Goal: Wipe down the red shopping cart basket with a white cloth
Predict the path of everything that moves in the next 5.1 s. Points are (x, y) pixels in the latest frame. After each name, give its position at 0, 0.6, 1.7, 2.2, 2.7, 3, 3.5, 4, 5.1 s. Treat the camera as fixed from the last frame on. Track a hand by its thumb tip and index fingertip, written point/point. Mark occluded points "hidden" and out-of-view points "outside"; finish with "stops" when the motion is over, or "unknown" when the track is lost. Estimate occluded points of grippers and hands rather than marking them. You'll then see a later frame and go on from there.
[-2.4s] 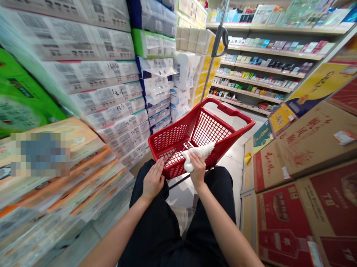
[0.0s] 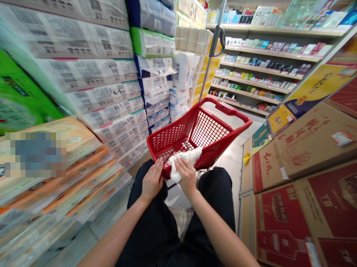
white cloth: (184, 162) (204, 151) (174, 166) (200, 152) (189, 158) (199, 153) (192, 157) (174, 166) (204, 150)
right hand: (179, 168)/(173, 160) (201, 157)/(195, 149) (167, 177)/(161, 170) (195, 159)/(190, 150) (188, 163)/(182, 157) (193, 160)/(189, 151) (190, 163)/(184, 156) (166, 177)/(160, 169) (199, 157)/(195, 150)

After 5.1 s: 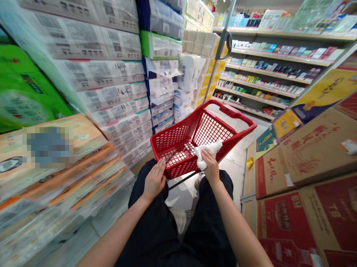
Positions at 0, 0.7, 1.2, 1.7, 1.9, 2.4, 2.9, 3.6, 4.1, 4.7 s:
white cloth: (207, 152) (200, 156) (174, 166) (205, 152) (183, 163) (206, 152) (179, 165) (176, 165) (201, 154) (205, 152)
right hand: (201, 159)/(197, 152) (196, 162)/(191, 154) (168, 177)/(163, 168) (200, 159)/(196, 151) (177, 171)/(172, 162) (201, 159)/(197, 152) (175, 173)/(169, 166) (169, 177)/(164, 169) (194, 162)/(191, 153) (200, 160)/(196, 151)

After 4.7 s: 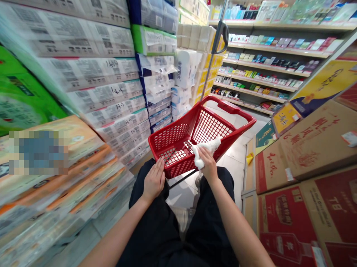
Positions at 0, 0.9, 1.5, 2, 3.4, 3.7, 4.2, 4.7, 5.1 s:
white cloth: (204, 150) (205, 150) (179, 163) (189, 158) (194, 156) (204, 150) (178, 164) (197, 155) (178, 164)
right hand: (199, 158)/(195, 149) (200, 158)/(196, 150) (176, 175)/(170, 167) (183, 168)/(178, 158) (192, 164)/(186, 157) (198, 159)/(194, 151) (174, 176)/(168, 169) (189, 165)/(185, 155) (174, 175)/(169, 169)

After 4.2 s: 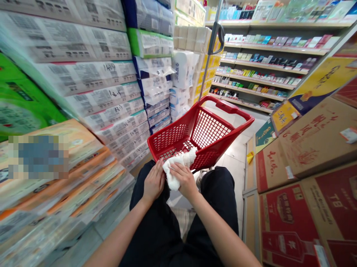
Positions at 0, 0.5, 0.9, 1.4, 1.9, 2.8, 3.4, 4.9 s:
white cloth: (177, 165) (196, 155) (177, 165) (195, 156) (192, 157) (205, 151) (176, 165) (181, 163)
right hand: (174, 177)/(168, 170) (189, 165)/(185, 156) (174, 176)/(169, 170) (187, 167)/(183, 157) (190, 165)/(184, 158) (200, 159)/(196, 151) (170, 177)/(164, 170) (175, 173)/(170, 165)

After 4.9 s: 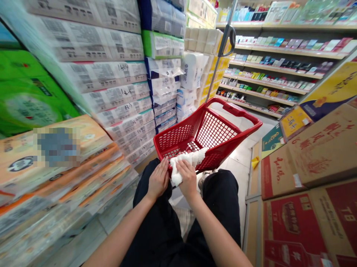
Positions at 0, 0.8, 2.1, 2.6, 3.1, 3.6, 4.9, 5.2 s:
white cloth: (185, 162) (180, 165) (209, 152) (206, 148) (196, 147) (188, 155) (236, 163) (223, 163)
red shopping cart: (202, 138) (202, 138) (201, 141) (202, 137) (196, 137) (187, 143) (191, 158) (190, 158)
left hand: (168, 173)/(170, 161) (168, 174)/(170, 161) (169, 175)/(173, 163) (167, 164)/(170, 153) (158, 154)/(160, 147) (145, 166)/(147, 156) (190, 183)/(194, 168) (188, 183)/(192, 168)
right hand: (179, 173)/(174, 164) (174, 175)/(170, 167) (205, 160)/(200, 153) (201, 155)/(196, 148) (190, 153)/(185, 146) (182, 164)/(177, 155) (229, 169)/(223, 161) (211, 172)/(206, 161)

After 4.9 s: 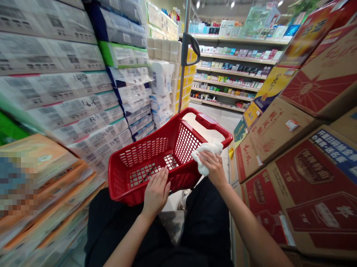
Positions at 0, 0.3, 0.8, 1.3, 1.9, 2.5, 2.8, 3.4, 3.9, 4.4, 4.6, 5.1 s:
white cloth: (206, 155) (197, 158) (213, 150) (182, 167) (186, 162) (208, 147) (186, 159) (190, 157) (212, 143) (188, 159) (210, 144) (187, 161)
left hand: (169, 183)/(171, 168) (168, 184)/(169, 169) (169, 183)/(170, 169) (167, 184)/(169, 171) (172, 180)/(172, 168) (175, 178)/(174, 165) (175, 177)/(174, 165) (177, 179)/(174, 165) (177, 179)/(174, 164) (177, 179)/(174, 165) (177, 179)/(174, 164) (174, 179)/(175, 166)
right hand: (203, 162)/(196, 156) (188, 168)/(182, 159) (207, 160)/(202, 151) (173, 178)/(168, 170) (180, 172)/(175, 164) (204, 157)/(198, 149) (179, 171)/(174, 163) (183, 168)/(178, 160) (208, 151)/(203, 144) (183, 169)/(178, 162) (205, 152)/(201, 146) (178, 173)/(173, 166)

